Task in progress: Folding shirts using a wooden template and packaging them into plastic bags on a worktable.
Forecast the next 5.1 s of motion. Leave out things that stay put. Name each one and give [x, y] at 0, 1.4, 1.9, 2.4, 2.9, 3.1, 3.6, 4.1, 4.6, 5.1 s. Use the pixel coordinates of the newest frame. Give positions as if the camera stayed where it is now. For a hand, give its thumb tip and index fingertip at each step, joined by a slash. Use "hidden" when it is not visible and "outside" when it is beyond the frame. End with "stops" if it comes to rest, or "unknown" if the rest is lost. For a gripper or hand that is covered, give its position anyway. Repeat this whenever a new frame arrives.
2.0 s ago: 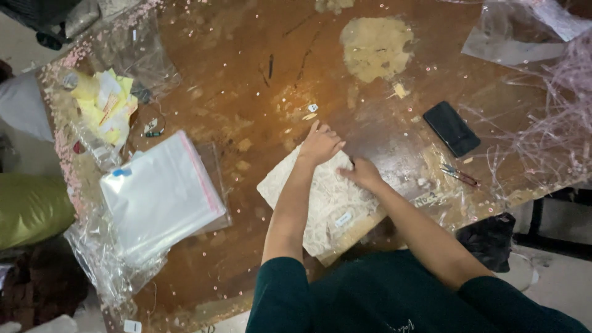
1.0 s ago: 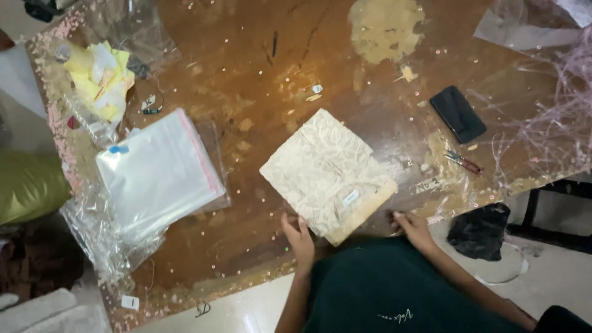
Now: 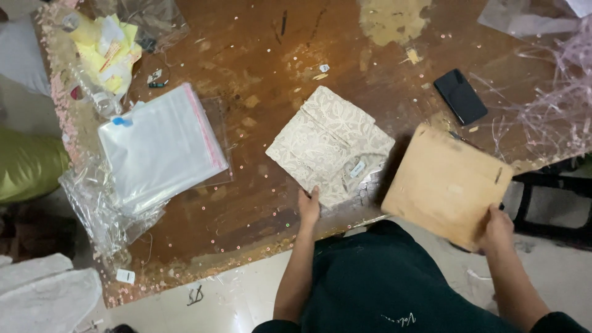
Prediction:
cream patterned folded shirt: [329, 147] [328, 179] [329, 177] [329, 175] [332, 173] [332, 174] [324, 174] [332, 170] [331, 174] [341, 171]
wooden folding template board: [446, 187] [370, 56] stops
clear plastic bag: hidden hidden hidden hidden hidden hidden hidden hidden [215, 134] [254, 176]
left hand: [315, 186]/[308, 186] [299, 186]/[287, 187] [299, 187]/[284, 187] [304, 184]/[287, 183] [312, 186]/[284, 185] [311, 185]/[284, 184] [315, 183]/[290, 174] [344, 188]/[331, 173] [249, 185]/[237, 178] [312, 198]/[308, 186]
right hand: [491, 203]/[488, 205] [336, 149]/[334, 132] [319, 157]/[313, 148] [318, 157]/[310, 145] [351, 136]/[356, 129] [344, 141]/[352, 141] [321, 158]/[325, 141] [314, 163]/[328, 146] [310, 158]/[327, 149] [330, 152]/[341, 148]

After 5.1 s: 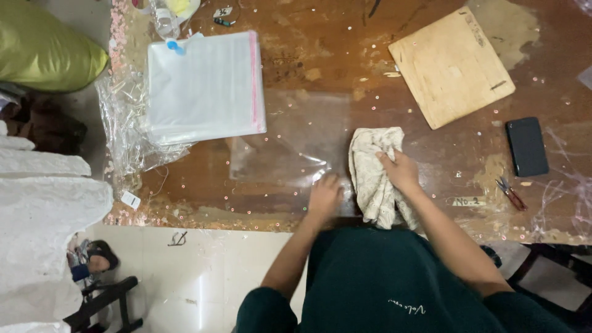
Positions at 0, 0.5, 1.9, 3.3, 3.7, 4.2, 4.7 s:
cream patterned folded shirt: [379, 174] [416, 190] [405, 208] [412, 182] [406, 182] [388, 153] [385, 166]
clear plastic bag: [291, 148] [307, 156] [365, 136] [408, 148] [398, 153] [386, 145] [384, 147]
left hand: [341, 190]/[341, 177] [361, 188]/[358, 171] [392, 173]/[409, 172] [417, 186]/[393, 171] [434, 218]/[430, 199] [419, 214]/[428, 205] [366, 148]/[367, 150]
right hand: [381, 151]/[391, 151] [411, 174]/[420, 167] [393, 189]/[394, 178] [409, 158]/[416, 156] [395, 157]/[414, 149] [372, 138]/[384, 130] [383, 131]/[394, 130]

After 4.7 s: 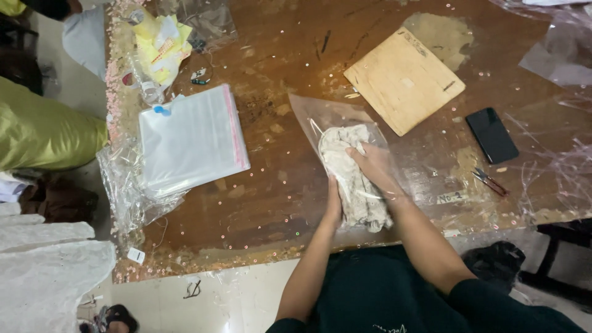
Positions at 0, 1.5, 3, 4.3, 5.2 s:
cream patterned folded shirt: [355, 178] [354, 181] [359, 175] [334, 161] [361, 157]
clear plastic bag: [350, 161] [352, 176] [355, 169] [340, 170] [365, 166]
left hand: [330, 164]/[337, 166] [342, 164]/[333, 153] [386, 225]/[397, 212] [349, 204]/[339, 186] [394, 184]/[392, 164]
right hand: [344, 147]/[357, 144] [354, 204]/[353, 177] [377, 228]/[363, 210] [361, 178]/[374, 155] [370, 200]/[359, 200]

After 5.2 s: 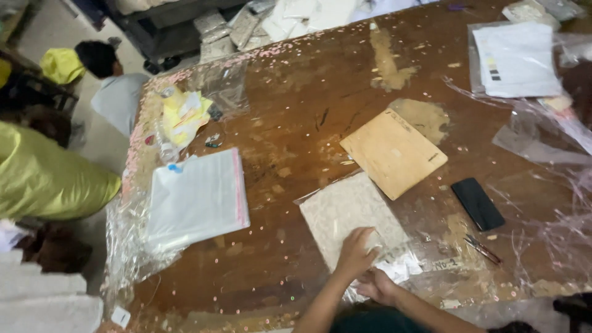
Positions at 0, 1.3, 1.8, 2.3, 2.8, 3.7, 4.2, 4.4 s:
cream patterned folded shirt: [352, 222] [350, 216] [356, 230] [353, 207] [355, 218] stops
clear plastic bag: [355, 230] [351, 219] [356, 240] [354, 220] [356, 230] stops
left hand: [380, 249]/[377, 229] [366, 250]/[361, 229] [355, 269]/[350, 247] [320, 254]/[309, 231] [330, 278]/[324, 263] [331, 284]/[329, 268] [318, 270]/[332, 270] [324, 266]/[332, 272]
right hand: [363, 266]/[353, 265] [362, 234]/[363, 215] [372, 263]/[377, 241] [403, 247]/[397, 242] [401, 268]/[403, 245] [331, 288]/[331, 287] [325, 289]/[330, 289] [330, 286]/[329, 287]

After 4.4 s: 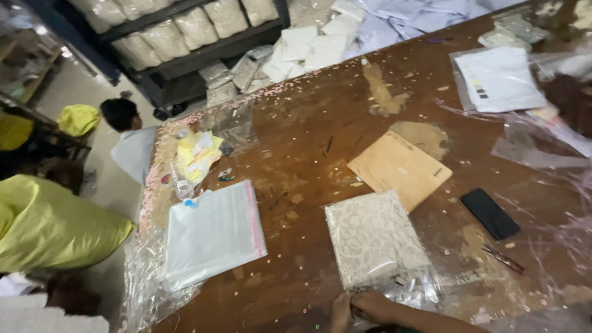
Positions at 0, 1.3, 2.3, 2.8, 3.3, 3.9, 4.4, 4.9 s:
cream patterned folded shirt: [376, 240] [369, 243] [373, 249] [377, 259] stops
left hand: [347, 291]/[355, 297] [334, 329]/[343, 301] [339, 300]/[339, 297] [340, 293]/[343, 295] [358, 301]/[360, 281] [375, 277]/[367, 257] [378, 270]/[369, 252] [371, 262]/[365, 250]
right hand: [356, 310]/[355, 312] [432, 299]/[407, 291] [430, 295]/[424, 296] [433, 285]/[432, 294] [434, 276]/[436, 263] [390, 272]/[389, 248] [393, 273]/[392, 247] [391, 256]/[389, 243]

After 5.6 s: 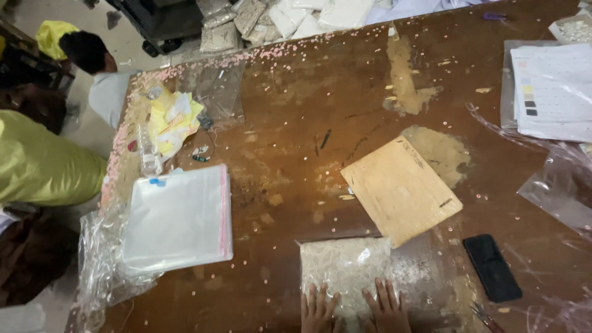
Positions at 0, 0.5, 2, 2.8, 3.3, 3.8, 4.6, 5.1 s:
left hand: [344, 315]/[338, 293] [343, 319]/[338, 296] [341, 330]/[338, 309] stops

